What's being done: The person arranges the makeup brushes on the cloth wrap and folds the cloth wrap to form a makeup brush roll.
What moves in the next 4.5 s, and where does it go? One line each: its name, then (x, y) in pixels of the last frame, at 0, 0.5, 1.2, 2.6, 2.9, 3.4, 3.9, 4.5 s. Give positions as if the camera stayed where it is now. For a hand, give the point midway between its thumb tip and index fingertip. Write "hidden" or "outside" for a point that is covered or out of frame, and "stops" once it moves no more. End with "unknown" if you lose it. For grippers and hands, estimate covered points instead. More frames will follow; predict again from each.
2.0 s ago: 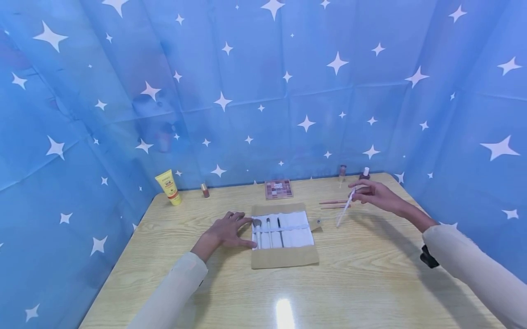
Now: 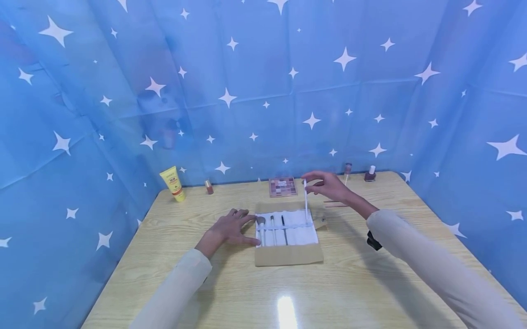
white makeup brush: (306, 201) (294, 203) (290, 204) (294, 226) (295, 232) stops
right hand: (311, 183) (299, 189) (295, 191) (298, 214) (299, 219) (299, 223) (302, 224) (321, 211)

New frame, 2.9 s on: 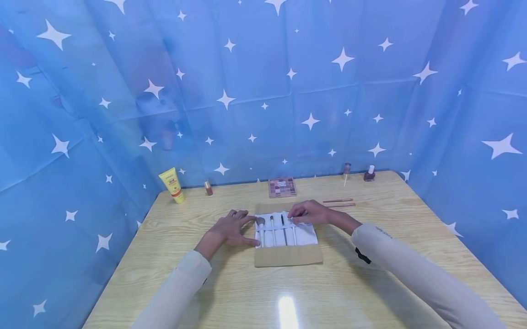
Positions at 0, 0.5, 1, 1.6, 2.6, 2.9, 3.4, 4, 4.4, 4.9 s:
right hand: (298, 220) (298, 224) (301, 225) (320, 211) (353, 202) (355, 205) (356, 209) (354, 207) (352, 202) (351, 194)

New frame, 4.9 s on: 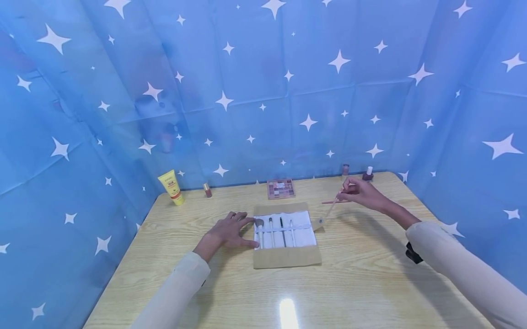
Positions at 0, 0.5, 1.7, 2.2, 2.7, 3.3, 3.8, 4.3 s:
light pink makeup brush: (332, 207) (332, 205) (306, 205) (298, 209) (296, 213) (299, 223) (301, 230) (301, 233)
right hand: (349, 195) (341, 193) (311, 193) (303, 199) (301, 203) (303, 211) (304, 219) (305, 223)

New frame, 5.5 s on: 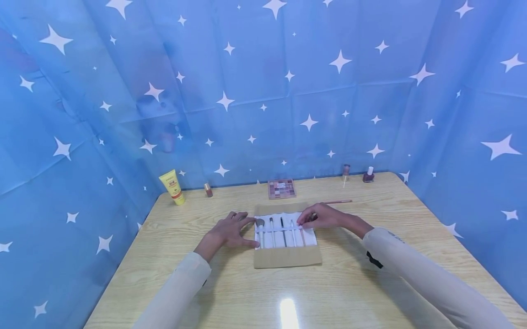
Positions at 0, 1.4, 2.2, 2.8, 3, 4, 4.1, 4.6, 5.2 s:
rose pink makeup brush: (338, 202) (338, 202) (336, 201) (338, 205) (339, 207) (338, 200) (336, 200) (335, 199) (321, 199)
right hand: (308, 225) (343, 193) (353, 200) (354, 204) (356, 205) (350, 189) (349, 187) (342, 187) (325, 189)

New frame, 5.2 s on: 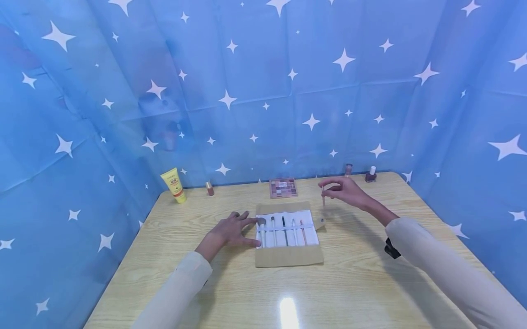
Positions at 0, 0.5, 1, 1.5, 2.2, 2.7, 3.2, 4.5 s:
rose pink makeup brush: (324, 198) (309, 205) (305, 210) (305, 216) (309, 232) (309, 234) (312, 236) (291, 230)
right hand: (328, 188) (314, 197) (310, 200) (310, 206) (312, 219) (314, 223) (316, 224) (315, 250)

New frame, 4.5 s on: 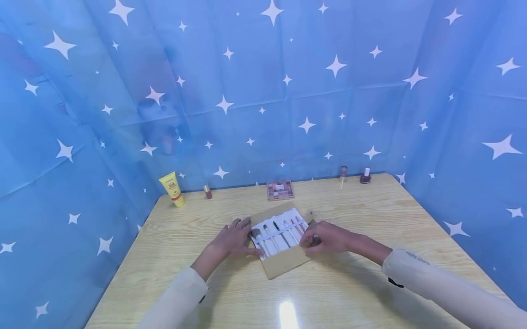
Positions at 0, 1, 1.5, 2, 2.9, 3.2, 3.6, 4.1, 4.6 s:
left hand: (264, 239) (270, 270) (263, 264) (262, 250) (266, 242) (268, 253) (266, 238) (264, 228) (265, 228)
right hand: (311, 249) (313, 227) (314, 258) (316, 247) (311, 236) (311, 245) (309, 232) (307, 225) (292, 227)

